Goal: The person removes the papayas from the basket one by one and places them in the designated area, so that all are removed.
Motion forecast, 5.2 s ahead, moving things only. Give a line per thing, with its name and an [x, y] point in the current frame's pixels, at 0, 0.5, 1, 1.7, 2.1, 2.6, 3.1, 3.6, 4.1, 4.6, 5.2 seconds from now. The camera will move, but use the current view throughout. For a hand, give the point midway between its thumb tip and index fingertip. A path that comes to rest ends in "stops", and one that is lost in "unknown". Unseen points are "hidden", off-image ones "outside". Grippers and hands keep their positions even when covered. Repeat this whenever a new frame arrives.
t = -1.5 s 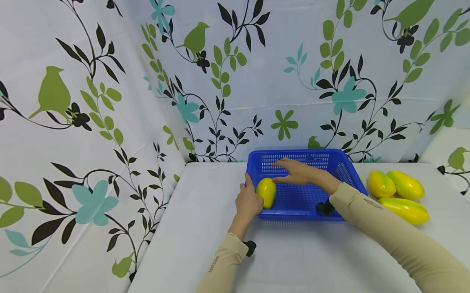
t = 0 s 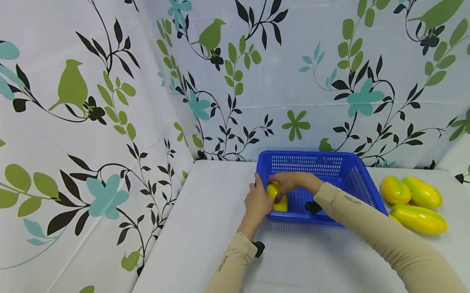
yellow papaya: [278, 197] [279, 197] [278, 199] [284, 196] [296, 189] [317, 187] [341, 181] [384, 179] [431, 201] [459, 228] [445, 242]
right hand: [266, 193] [266, 193] [265, 197] [272, 192] [284, 185] [308, 180] [334, 175] [384, 172] [438, 192] [469, 224] [455, 235]

